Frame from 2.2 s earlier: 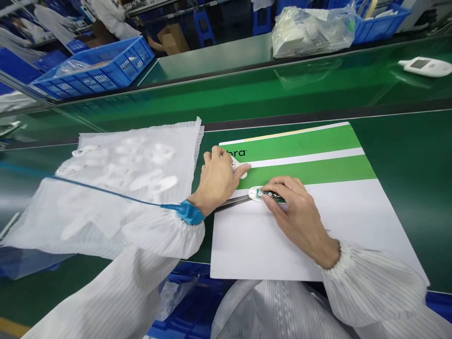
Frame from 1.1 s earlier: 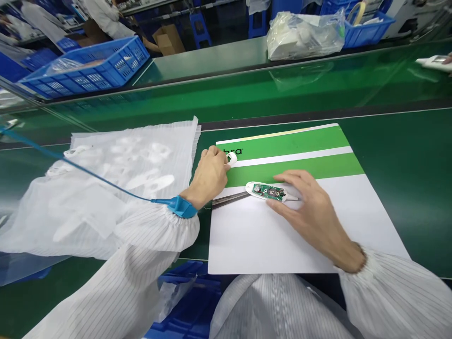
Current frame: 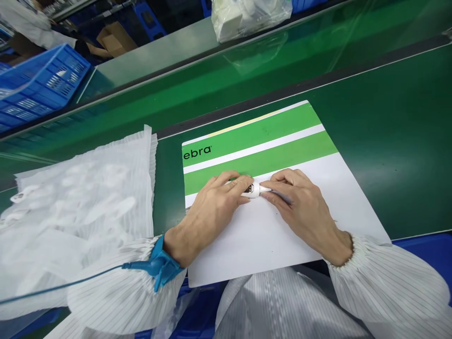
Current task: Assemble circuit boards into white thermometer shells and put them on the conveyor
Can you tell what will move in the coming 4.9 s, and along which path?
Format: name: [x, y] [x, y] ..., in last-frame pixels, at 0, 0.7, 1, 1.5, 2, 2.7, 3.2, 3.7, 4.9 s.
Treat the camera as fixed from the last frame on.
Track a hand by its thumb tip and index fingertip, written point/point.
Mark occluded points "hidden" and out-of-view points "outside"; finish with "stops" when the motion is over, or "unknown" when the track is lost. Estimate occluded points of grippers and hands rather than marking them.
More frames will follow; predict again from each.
white thermometer body with circuit board: [249, 191] [251, 191] [245, 189] [240, 190] [243, 202] [247, 200] [246, 200] [243, 197] [251, 237]
white thermometer back cover: [247, 188] [250, 188] [245, 188] [241, 186] [244, 198] [249, 198] [250, 198] [244, 193] hidden
left hand: [247, 197]/[254, 184] [263, 197]/[260, 175] [262, 198]/[261, 180] [235, 192]/[238, 181] [257, 211]/[253, 191] [262, 207]/[256, 192] [258, 168]/[258, 174] [252, 159]/[250, 178] [287, 281]/[280, 250]
right hand: [266, 191]/[260, 185] [255, 191]/[251, 178] [255, 191]/[250, 177] [261, 180]/[252, 181] [252, 202]/[249, 189] [259, 198]/[251, 191] [251, 205]/[248, 190] [266, 196]/[255, 188] [246, 182]/[259, 200]

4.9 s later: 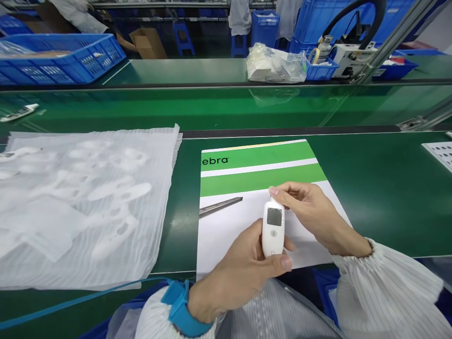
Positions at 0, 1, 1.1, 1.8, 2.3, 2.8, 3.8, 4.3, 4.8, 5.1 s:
white thermometer body with circuit board: [273, 227] [308, 136] [299, 114] [281, 107] [351, 79] stops
left hand: [298, 260]/[290, 243] [234, 144]/[238, 148] stops
right hand: [273, 187]/[276, 205] [304, 137]/[303, 142] [296, 116]/[298, 120] [288, 113]/[294, 112] [253, 157]/[249, 156] [259, 166]/[256, 151] stops

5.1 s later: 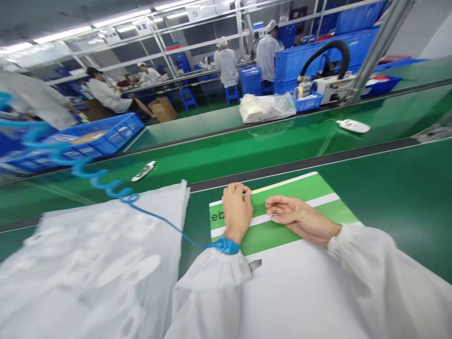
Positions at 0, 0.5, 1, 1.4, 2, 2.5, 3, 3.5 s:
white thermometer body with circuit board: [143, 171] [143, 171] [143, 171] [143, 171] [182, 161] [246, 174] [311, 276] [307, 280]
left hand: [246, 192]/[250, 194] [246, 195]/[250, 197] [246, 195]/[250, 197] [249, 197]/[252, 198] [188, 158]/[182, 158] [231, 179]/[225, 178] [295, 269]/[299, 270] [289, 272]/[287, 254]
right hand: [273, 220]/[267, 204] [272, 220]/[267, 207] [273, 219]/[266, 206] [276, 218]/[269, 203] [272, 214]/[264, 206] [283, 205]/[277, 191] [309, 270]/[307, 258] [311, 271]/[309, 259]

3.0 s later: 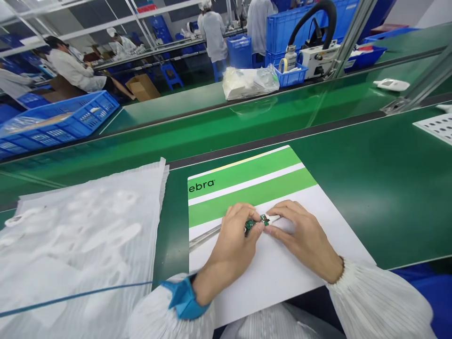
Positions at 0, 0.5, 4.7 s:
left hand: [257, 226]/[260, 226] [251, 229]/[251, 215] unknown

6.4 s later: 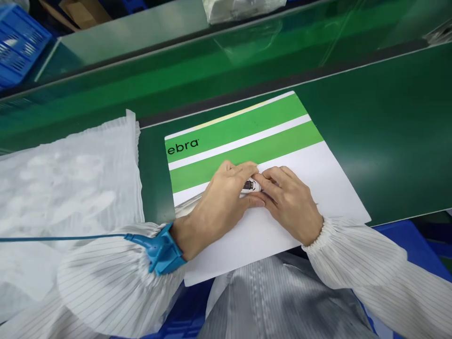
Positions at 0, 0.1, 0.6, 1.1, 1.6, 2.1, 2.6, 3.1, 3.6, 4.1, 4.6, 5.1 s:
white thermometer body with circuit board: [247, 187] [246, 189] [244, 187] [242, 193] [240, 191] [243, 187] [242, 194] [240, 186] stops
white thermometer back cover: [247, 185] [246, 186] [244, 184] [242, 190] [240, 188] [243, 184] [242, 192] [240, 183] stops
left hand: [263, 199]/[263, 178] [262, 198]/[262, 178] [237, 192]/[239, 177] [253, 200]/[246, 177] [254, 199]/[249, 179] [246, 194]/[249, 182] [244, 195]/[245, 183] [243, 193]/[247, 180] [256, 195]/[251, 175] [246, 203]/[244, 179] [230, 191]/[239, 182] [233, 194]/[235, 179]
right hand: [255, 189]/[248, 176] [255, 189]/[248, 177] [265, 178]/[255, 177] [248, 189]/[246, 178] [251, 191]/[246, 179] [250, 192]/[245, 180] [255, 195]/[253, 180] [259, 183]/[244, 177] [248, 187]/[241, 176] [244, 191]/[244, 177] [255, 179]/[246, 175] [243, 192]/[245, 177]

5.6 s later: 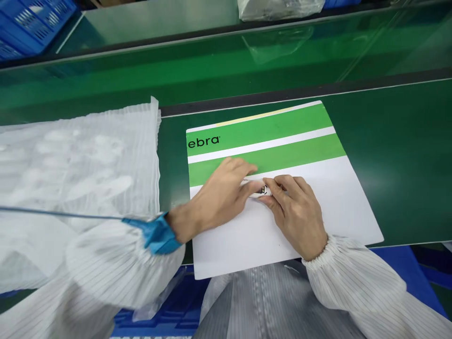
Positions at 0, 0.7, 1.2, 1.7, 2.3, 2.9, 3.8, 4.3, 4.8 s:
white thermometer body with circuit board: [260, 191] [268, 169] [254, 197] [289, 245] hidden hidden [310, 44] [311, 56] [332, 13]
white thermometer back cover: [260, 189] [261, 189] [256, 198] [268, 210] [295, 210] [306, 223] hidden hidden hidden
left hand: [263, 181]/[262, 171] [271, 162]/[266, 170] [253, 202]/[251, 200] [271, 183]/[270, 211] [329, 241]/[332, 207] [327, 246]/[355, 225] [225, 121]/[231, 122] [226, 118]/[232, 123] [229, 121]/[234, 124]
right hand: [261, 194]/[264, 180] [263, 194]/[265, 180] [266, 203]/[269, 195] [297, 204]/[283, 209] [307, 196]/[278, 202] [323, 188]/[288, 181] [297, 58]/[306, 41] [308, 67]/[318, 53] [252, 135]/[244, 127]

